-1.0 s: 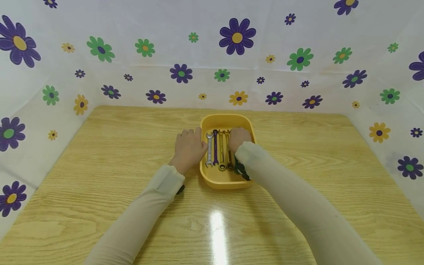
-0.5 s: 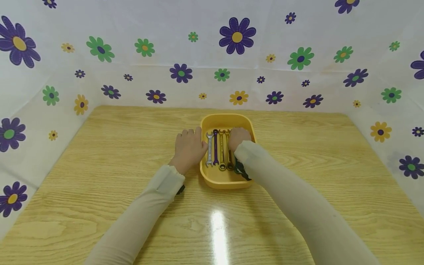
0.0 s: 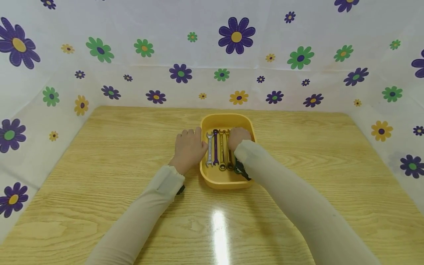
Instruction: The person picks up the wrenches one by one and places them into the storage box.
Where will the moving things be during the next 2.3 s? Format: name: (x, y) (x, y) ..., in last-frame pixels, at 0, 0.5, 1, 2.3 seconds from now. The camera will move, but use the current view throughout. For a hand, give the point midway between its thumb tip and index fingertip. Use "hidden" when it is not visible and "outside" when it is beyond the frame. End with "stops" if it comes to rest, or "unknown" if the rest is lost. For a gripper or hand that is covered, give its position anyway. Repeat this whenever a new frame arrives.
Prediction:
right hand: (226, 141) (227, 141) (226, 142) (237, 140)

